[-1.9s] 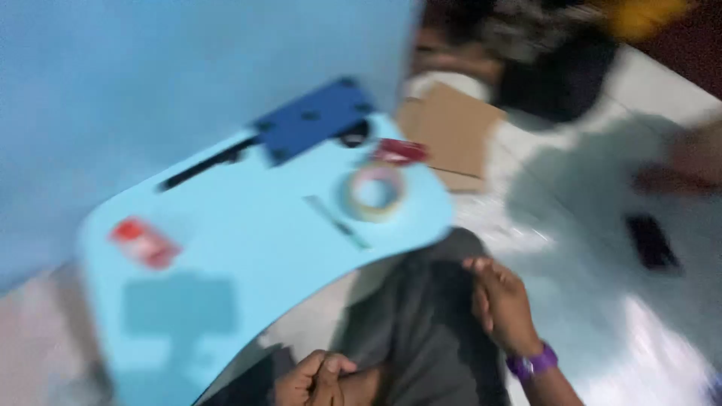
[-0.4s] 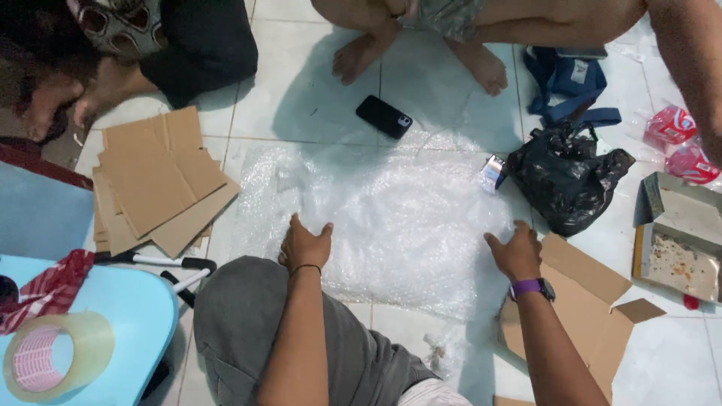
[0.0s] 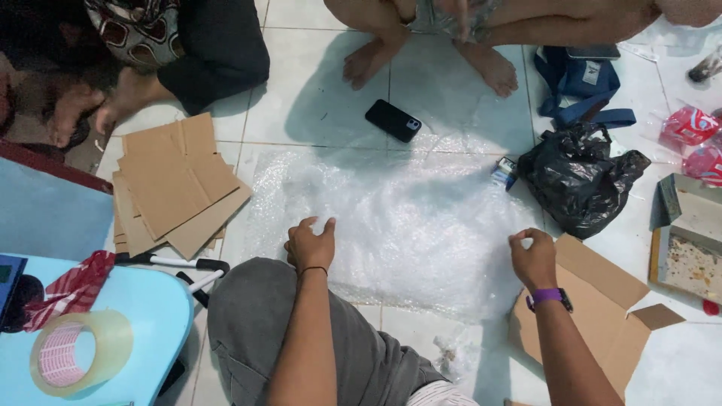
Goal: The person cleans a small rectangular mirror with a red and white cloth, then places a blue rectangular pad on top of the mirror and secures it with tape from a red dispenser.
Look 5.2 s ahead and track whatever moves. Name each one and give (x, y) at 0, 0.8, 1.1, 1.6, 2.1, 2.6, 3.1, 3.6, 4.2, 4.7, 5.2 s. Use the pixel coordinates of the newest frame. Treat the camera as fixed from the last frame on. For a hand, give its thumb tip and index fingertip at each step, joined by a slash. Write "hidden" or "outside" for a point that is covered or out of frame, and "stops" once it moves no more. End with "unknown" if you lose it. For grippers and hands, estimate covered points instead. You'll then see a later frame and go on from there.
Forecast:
clear bubble wrap sheet: (395, 237) (395, 237) (395, 237) (395, 237) (400, 245) (408, 243) (449, 246) (237, 340) outside outside outside
clear bubble wrap sheet: (417, 231) (447, 235) (450, 232) (491, 193) (529, 192) (547, 179) (555, 182) outside stops
left hand: (331, 218)/(314, 221) (313, 208)/(341, 197) (372, 260)/(379, 240) (347, 233)/(329, 213) (355, 252)/(344, 232) (360, 236)/(365, 226) (356, 229)/(340, 174) outside/(82, 364) outside outside outside
right hand: (517, 237)/(520, 238) (396, 253)/(389, 247) (392, 281)/(413, 217) (553, 167)/(541, 161) (594, 182)/(559, 178) (595, 195)/(582, 173) (607, 202)/(589, 198) (405, 255)/(410, 230) outside/(232, 394) (289, 372)/(282, 366) (360, 309)/(354, 282)

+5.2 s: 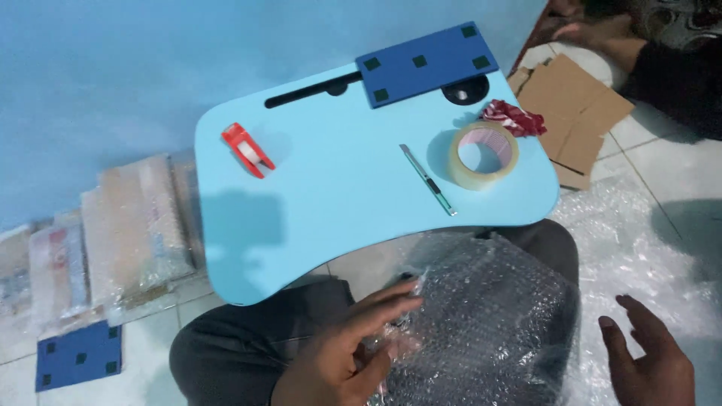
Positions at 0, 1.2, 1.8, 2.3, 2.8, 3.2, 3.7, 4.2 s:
clear bubble wrap sheet: (479, 321) (37, 340) (129, 177) outside (269, 168) (254, 209) (258, 177) (258, 186)
red tape dispenser: (247, 151) (247, 151) (247, 151) (247, 151) (247, 151) (247, 151) (225, 147) (72, 67)
left hand: (396, 356)/(419, 307) (2, 188)/(25, 64) (22, 46)/(52, 59) outside (272, 308)/(266, 272) (303, 291)/(282, 250) (321, 237)/(303, 194) (323, 243)/(297, 204)
right hand: (603, 330)/(625, 310) (210, 150)/(223, 174) (218, 34)/outside (330, 142)/(294, 58) (377, 251)/(354, 224) (202, 157)/(199, 134) (210, 131)/(220, 121) (105, 79)/(100, 61)

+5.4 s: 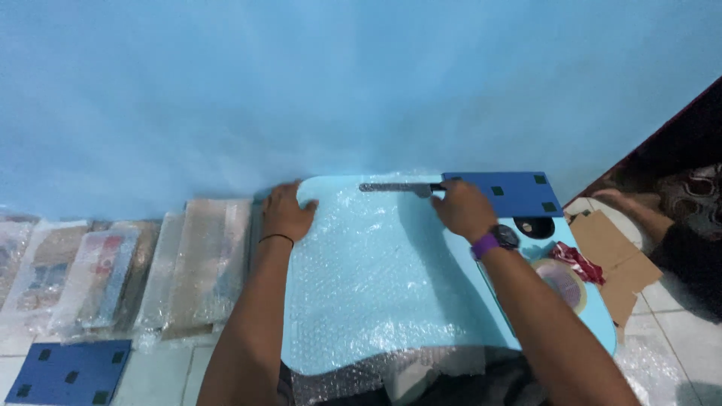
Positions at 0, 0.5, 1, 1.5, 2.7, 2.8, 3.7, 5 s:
clear bubble wrap sheet: (384, 282) (368, 249) (376, 243) (373, 252) (372, 256) (374, 244) (351, 237) (369, 258)
left hand: (315, 202)/(299, 184) (293, 162)/(293, 148) (299, 159)/(295, 142) (360, 225)/(357, 191) (398, 318)/(406, 302) (381, 281)/(382, 273) (314, 253)/(326, 249) (384, 264)/(375, 232)
right hand: (435, 199)/(444, 190) (436, 167)/(436, 162) (426, 175)/(431, 153) (415, 213)/(408, 203) (492, 299)/(489, 287) (475, 289)/(473, 276) (397, 221)/(383, 223) outside

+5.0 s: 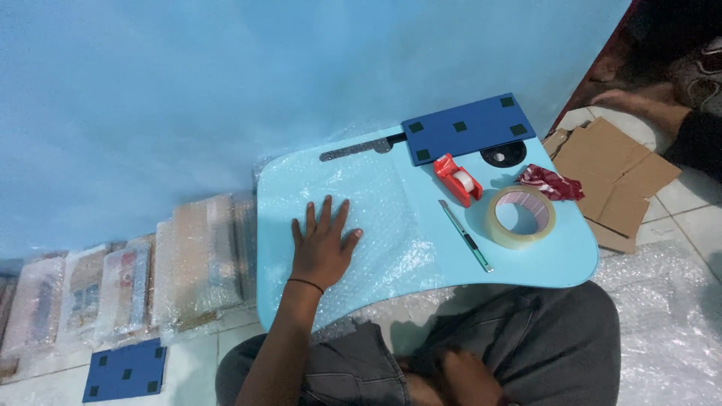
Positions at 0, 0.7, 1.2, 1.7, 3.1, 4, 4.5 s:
red and white cloth: (551, 183) (551, 183) (551, 183) (583, 161) (301, 294) (372, 252) (353, 265)
left hand: (358, 233)/(345, 204) (462, 381)/(458, 367) outside/(398, 398) (278, 361)/(273, 345) (295, 328)/(276, 290) (279, 334)/(273, 284) (290, 324)/(277, 282)
right hand: (449, 375)/(442, 365) (460, 363)/(415, 356) (596, 202)/(602, 174) (594, 186)/(597, 194) (303, 319)/(289, 313) (379, 267)/(373, 269) (363, 282)/(346, 281)

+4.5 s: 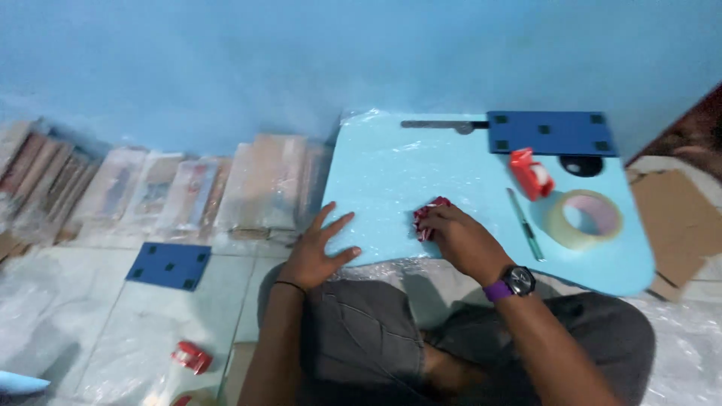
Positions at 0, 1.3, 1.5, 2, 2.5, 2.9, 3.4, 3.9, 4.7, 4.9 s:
red and white cloth: (430, 218) (560, 222) (537, 220) (514, 164) (512, 228) (522, 213) stops
small rectangular mirror with blue back: (548, 132) (548, 132) (548, 132) (548, 132) (548, 132) (548, 132) (548, 132) (562, 118) (563, 114) (566, 110)
left hand: (360, 250)/(355, 212) (553, 320)/(549, 309) (547, 316)/(539, 318) (505, 371)/(504, 369) (452, 335)/(461, 336) (404, 171)/(410, 149) (423, 153)/(428, 127) (512, 117)/(496, 116) (502, 108)/(492, 112) (503, 101)/(493, 108)
right hand: (437, 233)/(420, 229) (578, 239)/(565, 218) (560, 242)/(540, 221) (529, 173)/(510, 164) (514, 213)/(510, 204) (557, 167)/(559, 173) (606, 153)/(624, 101) (579, 157)/(598, 101) (589, 139)/(600, 107) (594, 130)/(598, 110)

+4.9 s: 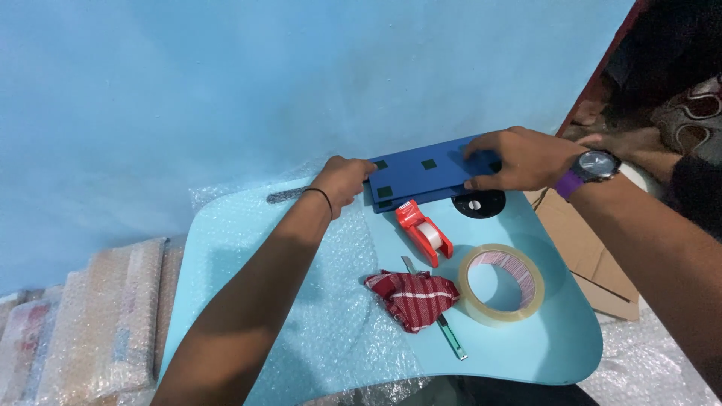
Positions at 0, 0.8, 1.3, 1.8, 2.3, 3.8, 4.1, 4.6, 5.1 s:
red and white cloth: (412, 299) (412, 299) (412, 299) (412, 299) (412, 299) (152, 377) outside outside outside
small rectangular mirror with blue back: (431, 168) (401, 150) (259, 237) (268, 349) (278, 356) (327, 341) stops
left hand: (368, 167)/(367, 171) (319, 159)/(334, 177) (157, 297)/(170, 302) (164, 400)/outside outside outside/(180, 352) outside/(180, 353) outside/(182, 353) outside/(184, 352)
right hand: (468, 184)/(470, 154) (474, 126)/(467, 118) (314, 171)/(333, 179) (299, 296)/(303, 300) (313, 307)/(312, 303) (223, 380)/(190, 355) outside outside outside

